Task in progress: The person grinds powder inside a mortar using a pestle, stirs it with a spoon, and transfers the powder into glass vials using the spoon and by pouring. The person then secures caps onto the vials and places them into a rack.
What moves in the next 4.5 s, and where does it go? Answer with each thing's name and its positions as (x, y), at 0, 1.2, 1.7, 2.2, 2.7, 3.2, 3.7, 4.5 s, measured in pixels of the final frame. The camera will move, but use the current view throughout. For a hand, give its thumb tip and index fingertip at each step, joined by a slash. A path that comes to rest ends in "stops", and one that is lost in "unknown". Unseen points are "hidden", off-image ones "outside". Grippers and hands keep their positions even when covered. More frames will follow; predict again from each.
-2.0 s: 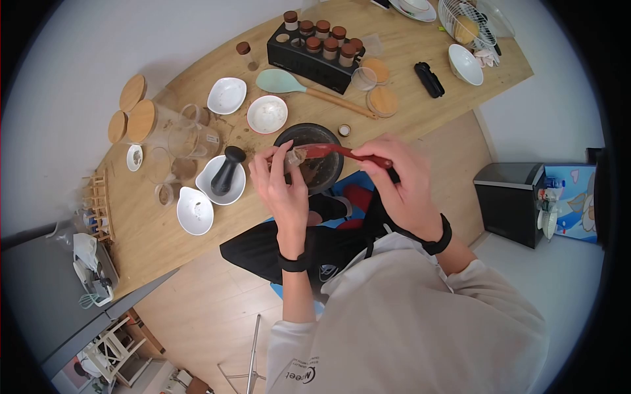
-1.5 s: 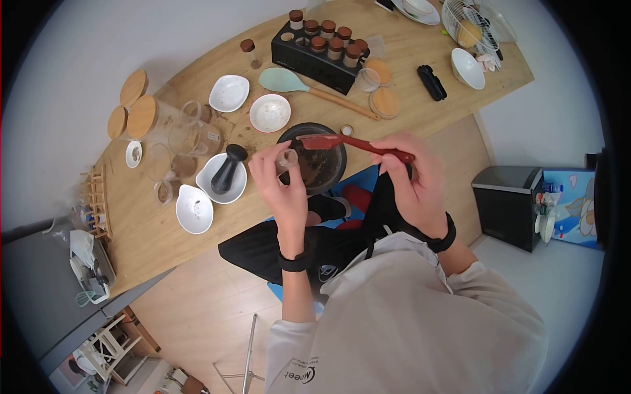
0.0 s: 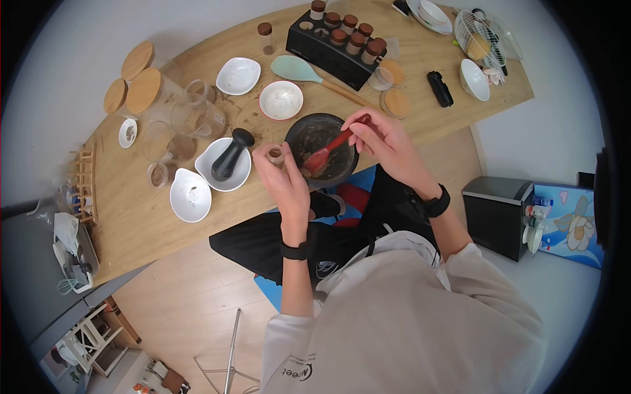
small open glass vial: (275, 157) (305, 145) (308, 142) (306, 142) (304, 142) (302, 144) (289, 148) (282, 147)
red long-handled spoon: (334, 144) (365, 128) (372, 130) (370, 129) (371, 128) (370, 128) (360, 138) (332, 152)
left hand: (285, 146)/(277, 149) (300, 151)/(307, 131) (302, 150)/(310, 129) (301, 151)/(308, 128) (301, 150)/(307, 129) (302, 148)/(303, 129) (309, 135)/(299, 126) (288, 147)/(279, 136)
right hand: (354, 127)/(344, 129) (408, 115)/(392, 118) (405, 127)/(393, 123) (402, 127)/(392, 122) (405, 125)/(393, 120) (403, 125)/(393, 120) (378, 136)/(373, 131) (339, 145)/(340, 142)

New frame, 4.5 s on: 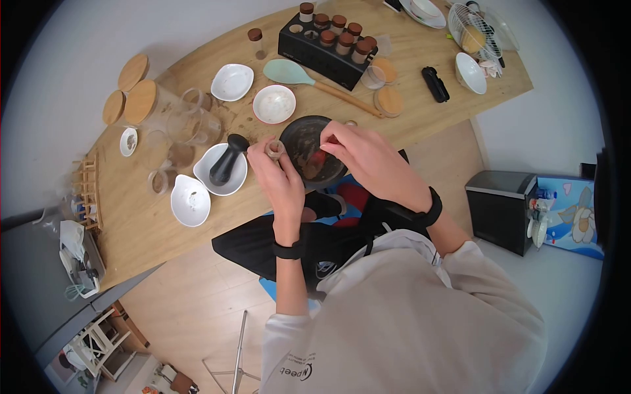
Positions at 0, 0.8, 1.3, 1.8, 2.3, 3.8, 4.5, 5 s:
small open glass vial: (275, 151) (278, 152) (292, 153) (298, 151) (290, 152) (265, 162) stops
red long-handled spoon: (321, 154) (332, 146) (347, 136) (355, 131) (345, 151) (327, 143) (328, 143) (332, 144)
left hand: (281, 150)/(272, 140) (282, 153)/(274, 138) (289, 157)/(289, 139) (294, 154)/(296, 135) (290, 153)/(289, 132) (275, 152)/(264, 149) stops
right hand: (328, 147)/(329, 143) (356, 116)/(344, 129) (384, 116)/(367, 124) (396, 118)/(379, 119) (365, 166)/(364, 152) (348, 118)/(337, 127) (351, 119)/(339, 127) (359, 118)/(347, 129)

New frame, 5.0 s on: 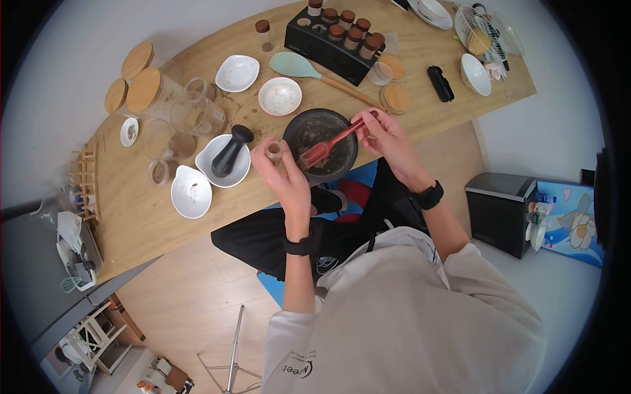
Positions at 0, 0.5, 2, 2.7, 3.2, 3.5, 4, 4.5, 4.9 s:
small open glass vial: (274, 152) (306, 144) (290, 142) (276, 147) (277, 148) (275, 147) (280, 146) (309, 138) (309, 142)
red long-handled spoon: (338, 138) (364, 129) (365, 124) (318, 144) (334, 140) (335, 139) (340, 136) (369, 124) (365, 120)
left hand: (283, 144)/(273, 140) (302, 149)/(305, 127) (300, 139)/(293, 129) (285, 146)/(276, 138) (282, 142)/(274, 138) (283, 142)/(275, 138) (287, 145)/(282, 136) (303, 142)/(310, 123) (301, 144)/(312, 125)
right hand: (367, 113)/(353, 124) (411, 110)/(393, 116) (394, 135)/(387, 122) (317, 134)/(325, 131) (355, 127)/(343, 129) (359, 119)/(346, 124) (375, 112)/(362, 121) (411, 106)/(394, 111) (398, 94)/(384, 103)

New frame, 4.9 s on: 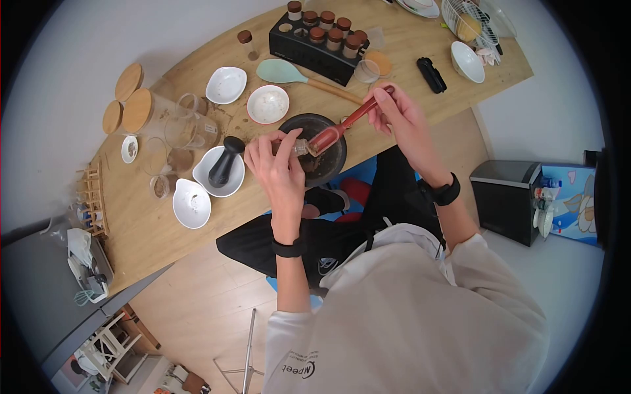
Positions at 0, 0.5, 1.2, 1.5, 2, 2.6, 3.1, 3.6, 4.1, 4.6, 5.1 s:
small open glass vial: (296, 148) (294, 151) (293, 150) (292, 149) (290, 147) (278, 145) (271, 140) (276, 142) (274, 148) (259, 149) (274, 147)
red long-handled spoon: (348, 122) (340, 122) (335, 115) (334, 114) (336, 116) (352, 124) (342, 127) (325, 143) (321, 137) (318, 141) (310, 146)
left hand: (289, 151)/(297, 131) (288, 151)/(298, 134) (288, 151)/(297, 133) (287, 155)/(296, 133) (288, 150)/(291, 130) (293, 133)/(282, 125) (273, 138)/(274, 121) (287, 138)/(276, 125) (290, 144)/(275, 124) (273, 152)/(256, 129) (275, 152)/(271, 134)
right hand: (378, 92)/(366, 102) (363, 82)/(355, 99) (344, 68)/(346, 93) (343, 67)/(344, 90) (356, 74)/(351, 91) (380, 90)/(370, 103) (358, 111)/(355, 114) (334, 144)/(330, 137) (338, 146)/(332, 137) (317, 141)/(328, 135) (308, 132)/(316, 128)

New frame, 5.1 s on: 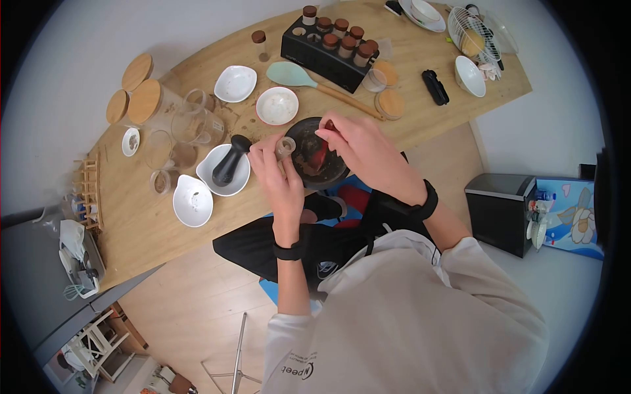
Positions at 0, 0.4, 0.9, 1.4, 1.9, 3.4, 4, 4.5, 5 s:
small open glass vial: (284, 148) (284, 151) (282, 154) (270, 157) (269, 157) (302, 147) (300, 146) (262, 156) (272, 153)
red long-handled spoon: (322, 149) (317, 143) (322, 148) (327, 143) (328, 143) (365, 129) (362, 136) (333, 148) (322, 145)
left hand: (284, 153)/(282, 134) (285, 152)/(280, 138) (285, 152)/(276, 140) (277, 152)/(265, 144) (278, 151)/(266, 143) (303, 153)/(304, 131) (302, 148)/(298, 132) (273, 145)/(263, 140) (281, 146)/(271, 139)
right hand: (322, 134)/(329, 132) (312, 152)/(324, 147) (332, 134)/(328, 137) (342, 117)/(333, 128) (347, 115)/(337, 126) (403, 120)/(389, 118) (384, 147)/(382, 135) (340, 147)/(342, 141) (324, 142)/(331, 138)

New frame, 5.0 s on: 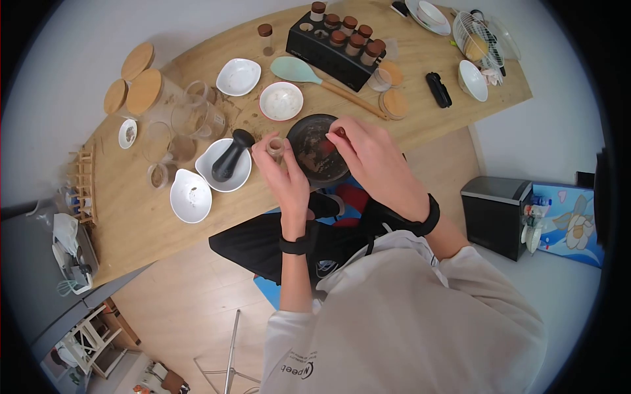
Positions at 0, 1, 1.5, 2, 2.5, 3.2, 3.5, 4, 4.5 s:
small open glass vial: (276, 149) (267, 157) (270, 157) (286, 149) (308, 146) (304, 149) stops
red long-handled spoon: (330, 143) (336, 145) (335, 143) (350, 128) (364, 130) (356, 120) (354, 117) stops
left hand: (285, 142)/(275, 135) (278, 151)/(266, 146) (279, 151)/(269, 145) (285, 151)/(281, 138) (302, 150)/(309, 130) (300, 147)/(308, 132) (298, 147)/(305, 127) stops
right hand: (332, 140)/(339, 136) (355, 127)/(344, 133) (359, 114)/(346, 125) (384, 108)/(369, 115) (402, 105)/(385, 112) (380, 77)/(372, 95) (373, 70)/(370, 92) (370, 65)/(364, 86) (361, 76)/(361, 91)

